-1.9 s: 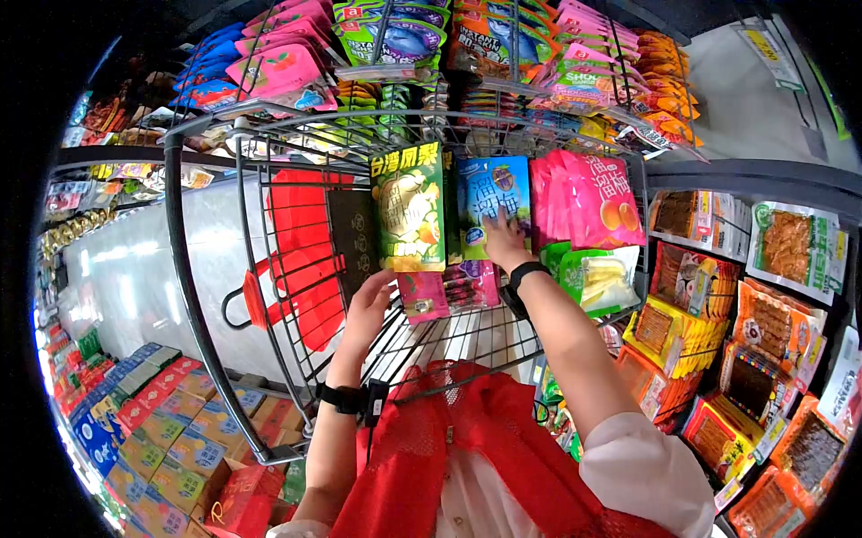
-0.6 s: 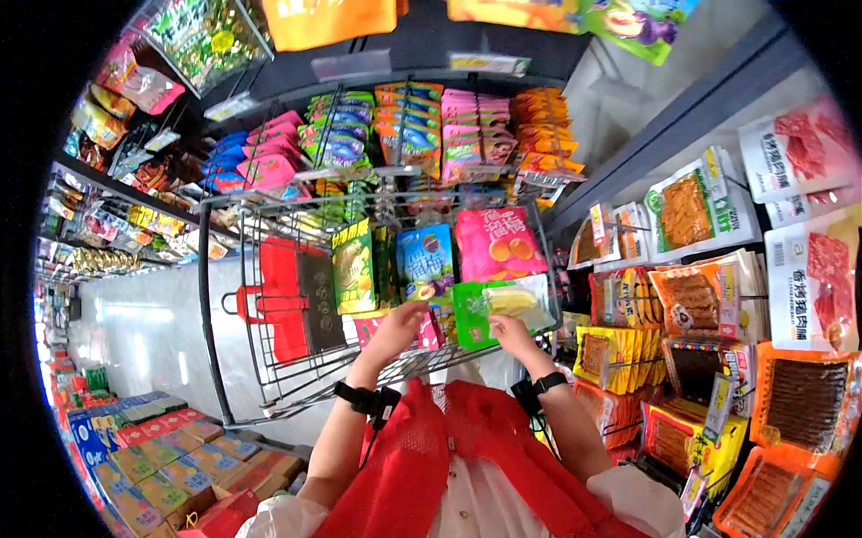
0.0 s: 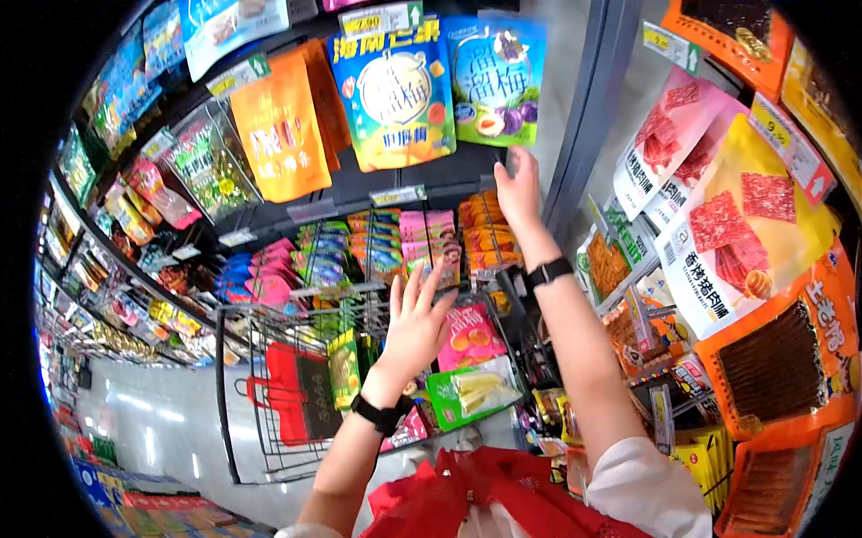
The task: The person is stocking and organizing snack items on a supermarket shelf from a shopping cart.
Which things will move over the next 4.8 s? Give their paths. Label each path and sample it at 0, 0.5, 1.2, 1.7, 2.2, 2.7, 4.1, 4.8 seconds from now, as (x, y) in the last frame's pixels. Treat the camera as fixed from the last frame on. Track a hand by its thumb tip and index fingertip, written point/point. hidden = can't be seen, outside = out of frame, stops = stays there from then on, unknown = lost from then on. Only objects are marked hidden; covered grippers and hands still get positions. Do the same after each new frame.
blue and green plum pouch: (497, 81) (492, 87) (506, 181) (430, 364) (335, 400) (276, 424) (270, 423) (306, 420)
left hand: (445, 322)/(451, 299) (402, 347)/(404, 322) (425, 329)/(433, 302) (422, 374)/(423, 361) (326, 392)/(337, 384) (276, 403)/(287, 398) (258, 394)/(286, 396) (339, 413)/(351, 413)
right hand: (494, 171)/(514, 152) (523, 127)/(525, 133) (584, 241)/(575, 248) (465, 385)/(469, 356) (374, 418)/(384, 399) (321, 432)/(330, 419) (341, 438)/(341, 423) (335, 448)/(336, 435)

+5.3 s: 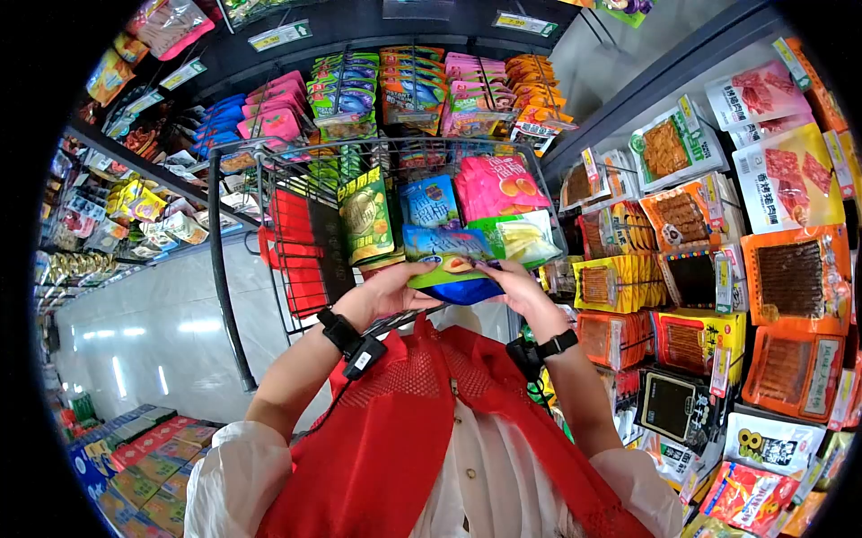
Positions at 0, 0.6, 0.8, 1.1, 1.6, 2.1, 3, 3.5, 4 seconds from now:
blue and green plum pouch: (451, 256) (434, 208) (440, 204) (434, 203) (438, 220) (445, 239) (430, 210) stops
green pack of pale snack sticks: (517, 239) (517, 239) (519, 228) (516, 225) (516, 216) (516, 216) (511, 225) (512, 223) (526, 237)
left hand: (432, 260)/(442, 266) (429, 233)/(430, 227) (434, 223)/(434, 216) (431, 218)/(432, 215) (407, 204)/(428, 210) (425, 223)/(435, 230) (428, 241)/(428, 221) (439, 232)/(453, 221) (443, 235)/(451, 227)
right hand: (481, 260)/(473, 261) (481, 231)/(486, 222) (504, 236)/(503, 226) (524, 229)/(521, 218) (477, 190)/(474, 179) (467, 221)/(465, 223) (472, 218)/(469, 205) (491, 213)/(486, 203) (517, 180)/(511, 172)

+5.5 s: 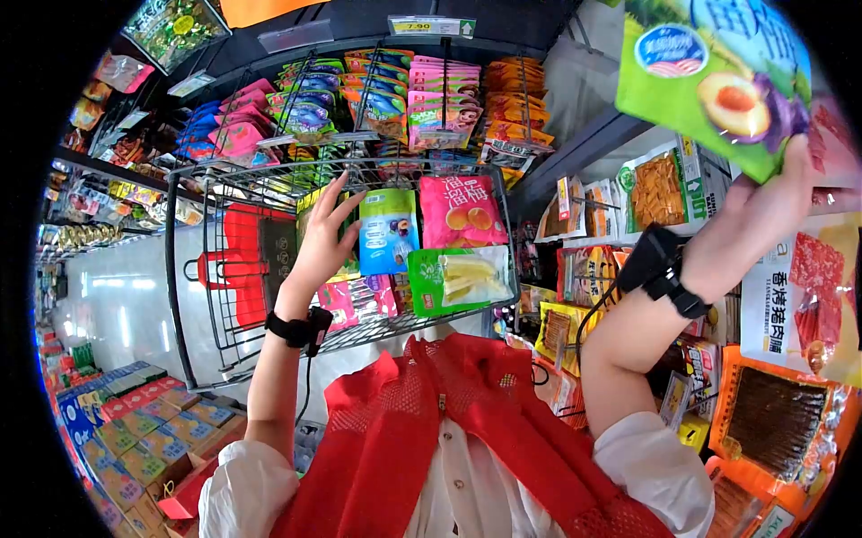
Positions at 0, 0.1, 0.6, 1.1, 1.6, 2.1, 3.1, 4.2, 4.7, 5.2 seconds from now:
blue and green plum pouch: (717, 74) (686, 91) (342, 273) (271, 331) (275, 338) (324, 313) (437, 331) (317, 279) (286, 257) (320, 306)
left hand: (356, 219)/(363, 189) (362, 222)/(369, 190) (296, 303)/(339, 281) (267, 355)/(270, 335) (267, 355)/(272, 341) (309, 333)/(315, 320) (420, 360)/(416, 346) (293, 306)/(299, 299) (268, 281)/(277, 273) (286, 324)/(296, 309)
right hand: (794, 135)/(787, 118) (764, 164)/(754, 151) (435, 308)/(431, 309) (309, 359)/(314, 340) (307, 366)/(312, 347) (396, 357)/(397, 339) (495, 365)/(495, 350) (377, 320)/(387, 302) (387, 364)/(390, 342) (348, 332)/(356, 310)

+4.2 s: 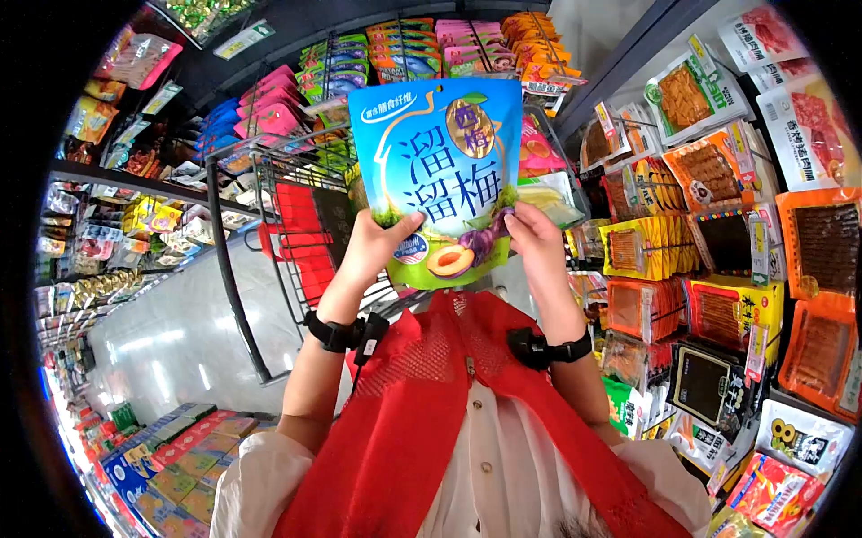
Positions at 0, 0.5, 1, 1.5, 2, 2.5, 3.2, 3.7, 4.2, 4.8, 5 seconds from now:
blue and green plum pouch: (439, 182) (401, 170) (469, 187) (518, 193) (621, 177) (529, 199) (447, 185) stops
left hand: (419, 211)/(419, 208) (381, 195)/(386, 190) (434, 209)/(433, 201) (495, 210)/(487, 194) (626, 233)/(614, 208) (514, 243)/(514, 229) (435, 215)/(434, 218) (443, 212)/(439, 185) (463, 216)/(469, 189) (439, 205)/(438, 178) (425, 187)/(417, 159)
right hand: (508, 213)/(509, 199) (527, 256)/(522, 237) (507, 204)/(504, 187) (561, 213)/(555, 195) (647, 227)/(644, 217) (565, 210)/(561, 200) (521, 226)/(519, 225) (524, 225)/(523, 224) (528, 240)/(525, 233) (571, 192)/(572, 183) (608, 81)/(611, 73)

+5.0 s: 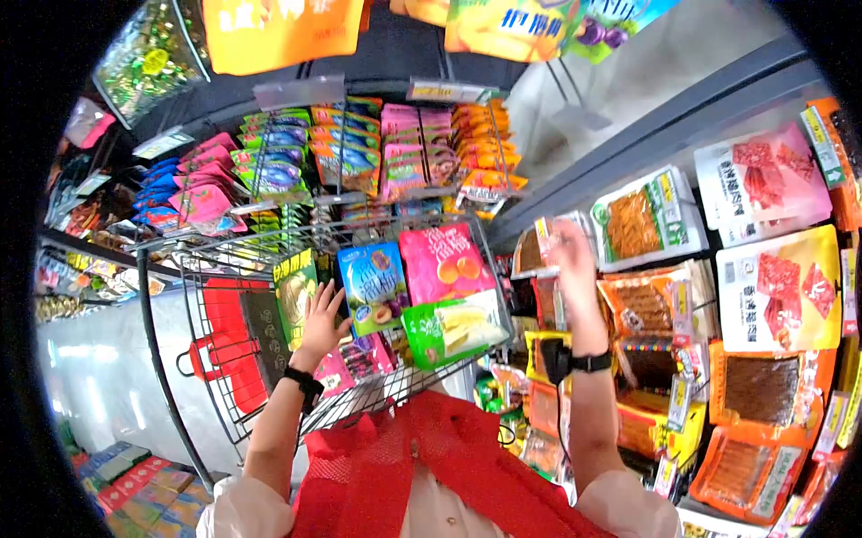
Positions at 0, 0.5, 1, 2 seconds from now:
blue and green plum pouch: (614, 23) outside (631, 12) (389, 415)
left hand: (349, 318)/(342, 288) (350, 293)/(339, 270) (355, 289)/(346, 267) (356, 411)/(343, 384)
right hand: (552, 237)/(558, 221) (598, 18)/(597, 21) (680, 18)/(674, 14) (438, 402)/(430, 391)

